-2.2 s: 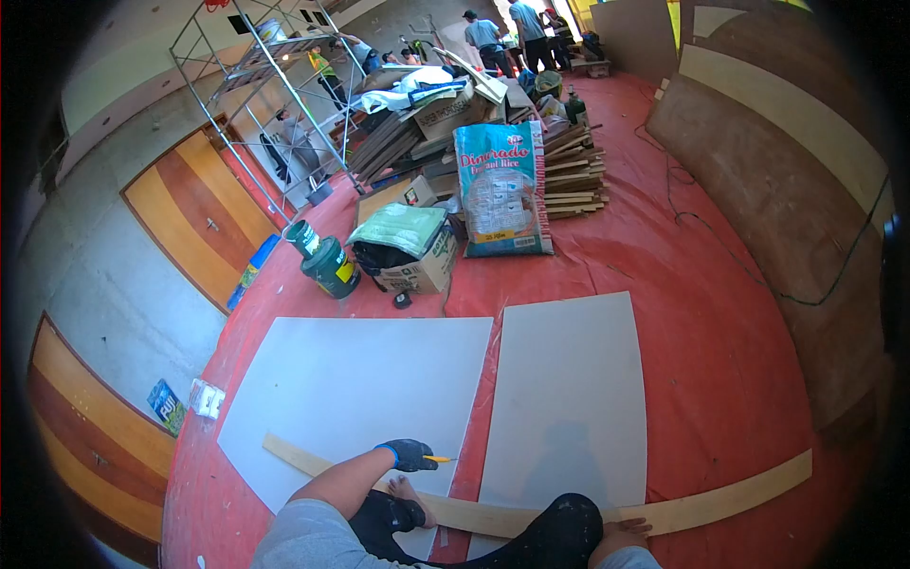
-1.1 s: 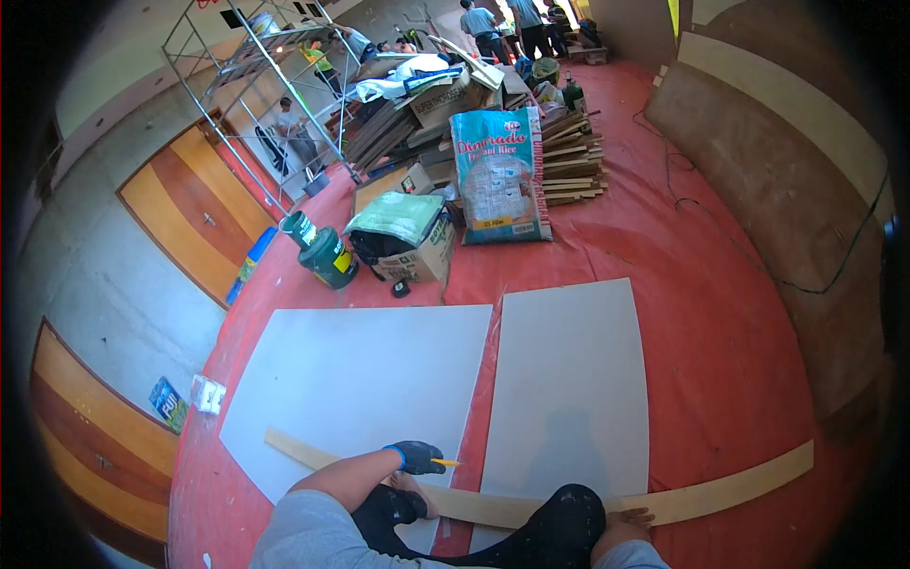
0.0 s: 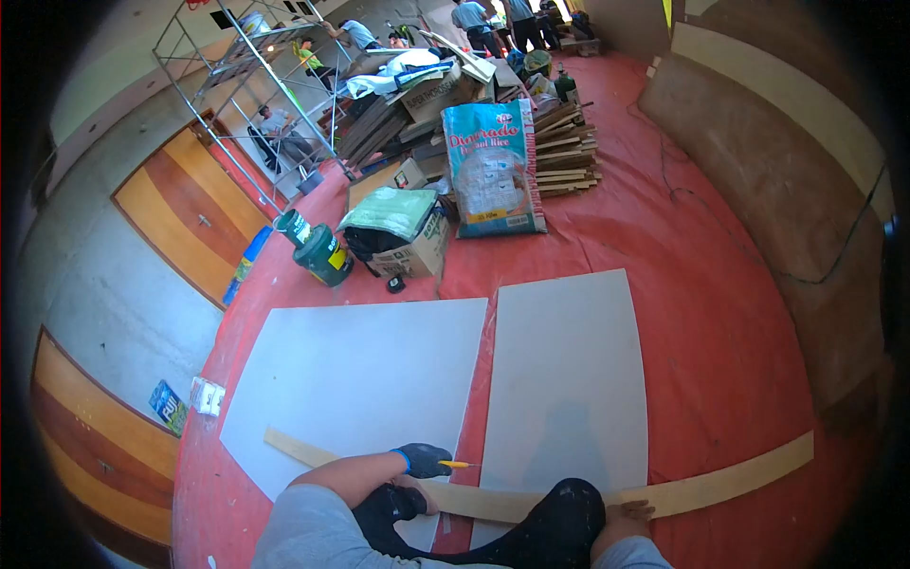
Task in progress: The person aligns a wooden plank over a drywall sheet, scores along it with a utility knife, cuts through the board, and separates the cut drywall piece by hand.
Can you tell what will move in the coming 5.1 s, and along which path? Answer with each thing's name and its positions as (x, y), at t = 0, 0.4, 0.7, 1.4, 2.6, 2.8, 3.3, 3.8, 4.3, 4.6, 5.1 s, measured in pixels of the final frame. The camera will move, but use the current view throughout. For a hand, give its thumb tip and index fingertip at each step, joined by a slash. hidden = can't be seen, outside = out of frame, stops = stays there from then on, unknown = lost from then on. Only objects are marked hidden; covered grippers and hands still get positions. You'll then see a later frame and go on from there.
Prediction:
yellow utility knife: (454, 464) (570, 455) (620, 474) (633, 484) (477, 482) (464, 482) (517, 477) (634, 482) (617, 484) (534, 485) (469, 481)
left hand: (452, 474)/(450, 463) (557, 458)/(561, 451) (604, 478)/(609, 474) (620, 486)/(619, 485) (466, 485)/(469, 480) (451, 485)/(454, 479) (503, 478)/(508, 475) (622, 483)/(622, 482) (608, 484)/(605, 484) (522, 485)/(524, 483) (455, 483)/(458, 479)
right hand: (606, 508)/(651, 493) (593, 509)/(647, 502) (587, 508)/(649, 501) (586, 505)/(649, 502) (591, 511)/(650, 503) (590, 510)/(650, 502) (590, 507)/(650, 499) (585, 506)/(649, 501) (585, 508)/(648, 499) stops

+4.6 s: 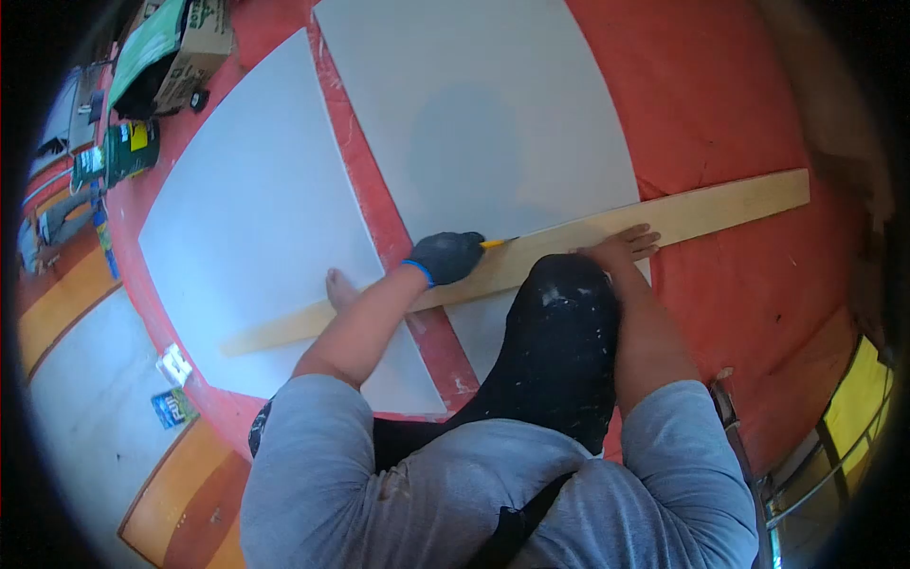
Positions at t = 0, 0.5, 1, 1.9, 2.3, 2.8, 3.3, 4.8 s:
yellow utility knife: (492, 243) (407, 271) (397, 276) (600, 207) (620, 210) (467, 253) (350, 267) (295, 247)
left hand: (477, 253)/(477, 244) (392, 286)/(392, 274) (385, 286)/(384, 277) (591, 215)/(587, 203) (611, 222)/(606, 215) (453, 264)/(452, 254) (341, 279)/(339, 267) (304, 252)/(294, 248)
right hand: (574, 250)/(649, 227) (578, 245)/(650, 226) (576, 246)/(650, 228) (573, 251)/(650, 228) (573, 246)/(652, 227) (574, 250)/(649, 226) (571, 249)/(646, 228) (591, 413)/(652, 392)

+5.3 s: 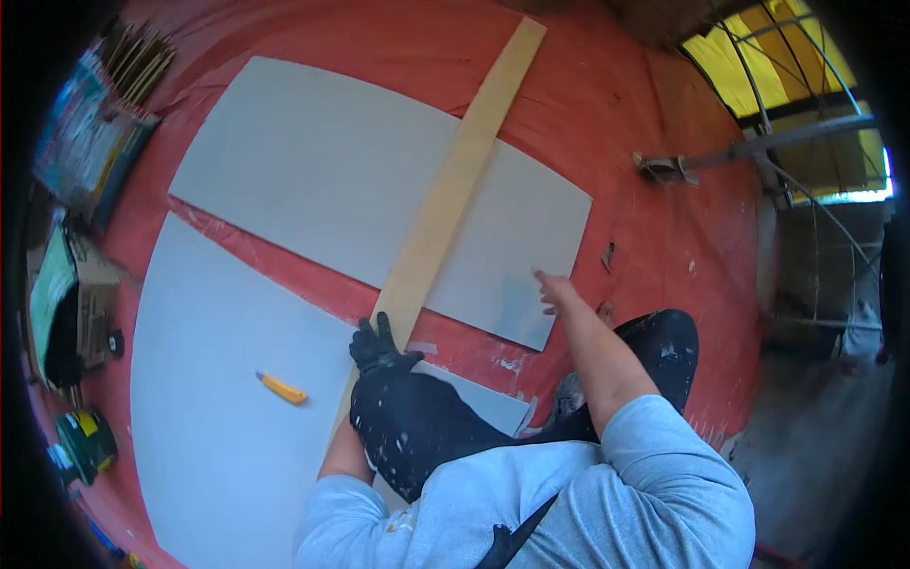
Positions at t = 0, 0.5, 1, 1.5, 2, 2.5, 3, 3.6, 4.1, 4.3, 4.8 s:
long light wooden plank: (417, 266) (442, 311) (478, 352) (456, 362) (407, 324) (378, 390) (379, 446) (374, 482) (364, 374) (368, 350) (371, 343)
narrower gray drywall sheet: (381, 182) (381, 182) (381, 182) (381, 182) (381, 182) (385, 198) (388, 194) (410, 138) (381, 173) (367, 191) (369, 196)
left hand: (413, 358)/(376, 315) (402, 423)/(384, 391) (395, 441)/(376, 414) (383, 458)/(364, 433) (404, 378)/(363, 337) (351, 470)/(303, 442) (353, 516)/(319, 487) (355, 521)/(315, 497) (379, 405)/(333, 372) (386, 384)/(335, 354) (386, 377)/(337, 350)
right hand: (532, 265)/(544, 283) (466, 267)/(478, 234) (470, 304)/(485, 299) (529, 258)/(526, 269) (438, 295)/(445, 295) (559, 286)/(551, 300) (574, 257)/(562, 270) (599, 184)/(593, 198) (568, 240)/(561, 251) (548, 270)/(542, 279) (542, 281)/(534, 294)

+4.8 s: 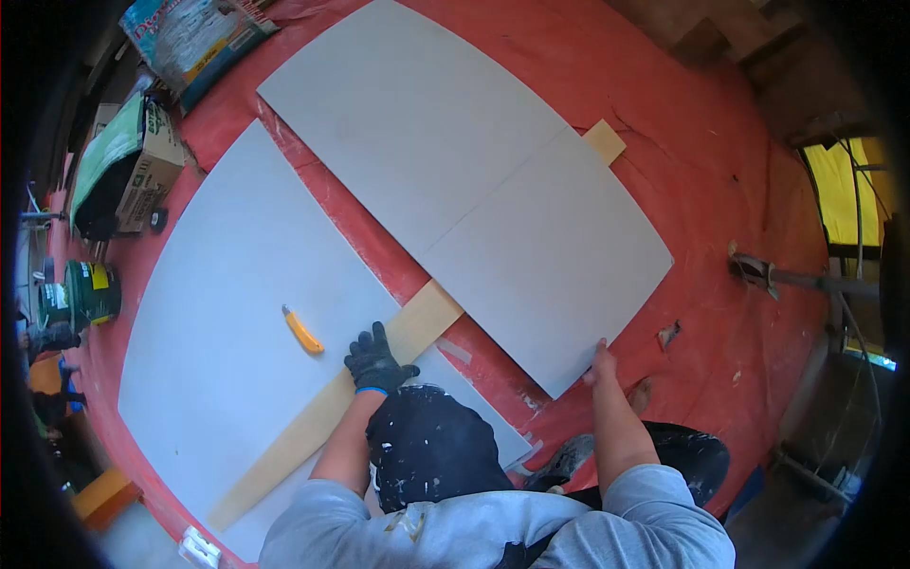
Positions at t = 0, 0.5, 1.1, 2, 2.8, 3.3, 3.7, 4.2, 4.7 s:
yellow utility knife: (301, 331) (301, 331) (294, 323) (502, 223) (588, 226) (594, 203) (554, 146) (563, 126) (566, 126)
narrower gray drywall sheet: (466, 182) (470, 180) (464, 181) (489, 185) stops
left hand: (414, 369)/(376, 323) (416, 249)/(384, 244) (319, 327)/(281, 318) (504, 242)/(495, 202) (583, 265)/(588, 247) (600, 221)/(600, 202) (568, 156)/(550, 147) (570, 131)/(561, 119) (569, 131)/(565, 120)
right hand: (601, 336)/(588, 344) (586, 337)/(584, 351) (564, 350)/(579, 351) (526, 205)/(507, 216) (614, 210)/(600, 222) (617, 188)/(604, 200) (583, 263)/(608, 240) (576, 293)/(612, 249) (577, 292)/(613, 249)

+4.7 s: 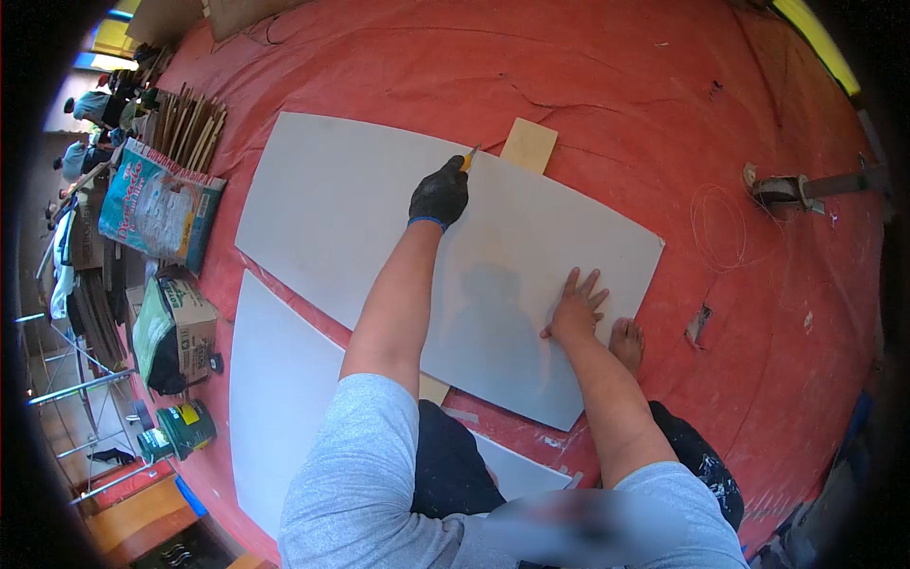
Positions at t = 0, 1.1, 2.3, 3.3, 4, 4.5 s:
yellow utility knife: (468, 162) (468, 167) (456, 188) (444, 211) (437, 225) (430, 239)
left hand: (462, 175)/(459, 160) (459, 178)/(462, 164) (448, 200)/(448, 185) (437, 225)/(438, 206) (430, 239)/(431, 221) (423, 256)/(424, 237)

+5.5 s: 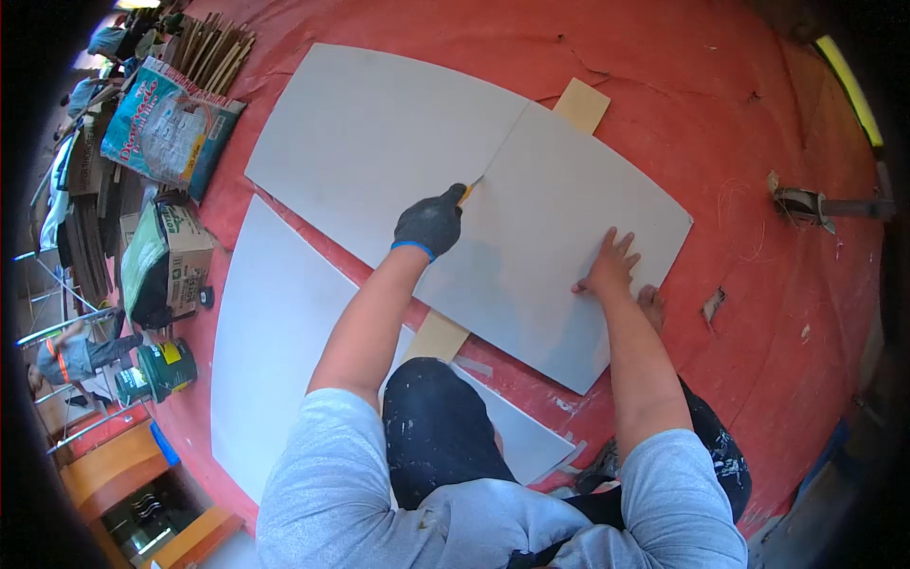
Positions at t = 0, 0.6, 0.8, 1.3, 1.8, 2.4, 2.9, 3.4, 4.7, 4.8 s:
yellow utility knife: (466, 195) (459, 204) (464, 200) (450, 216) (438, 236) (433, 243) (440, 239) (426, 257) (425, 265) (423, 268)
left hand: (457, 210)/(459, 189) (446, 220)/(450, 200) (455, 214)/(459, 193) (439, 231)/(444, 209) (426, 253)/(430, 230) (424, 261)/(427, 238) (429, 259)/(433, 235) (413, 278)/(418, 252) (415, 289)/(418, 264) (412, 290)/(416, 264)

